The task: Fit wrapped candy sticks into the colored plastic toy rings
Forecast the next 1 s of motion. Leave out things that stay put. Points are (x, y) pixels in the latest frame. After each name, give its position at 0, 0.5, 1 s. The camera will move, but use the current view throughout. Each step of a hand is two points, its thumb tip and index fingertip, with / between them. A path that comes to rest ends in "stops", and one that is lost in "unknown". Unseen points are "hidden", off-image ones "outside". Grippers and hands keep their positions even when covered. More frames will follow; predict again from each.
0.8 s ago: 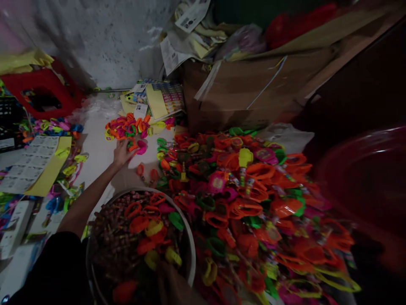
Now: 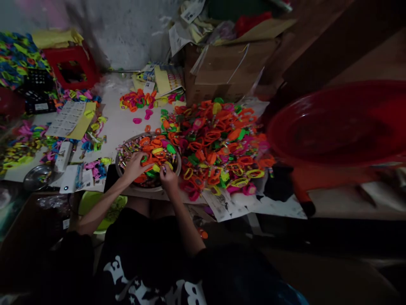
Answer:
green plastic toy ring: (144, 159) (139, 170) (145, 172)
left hand: (152, 164)/(148, 158) (144, 174)/(143, 164) (145, 174)/(147, 167)

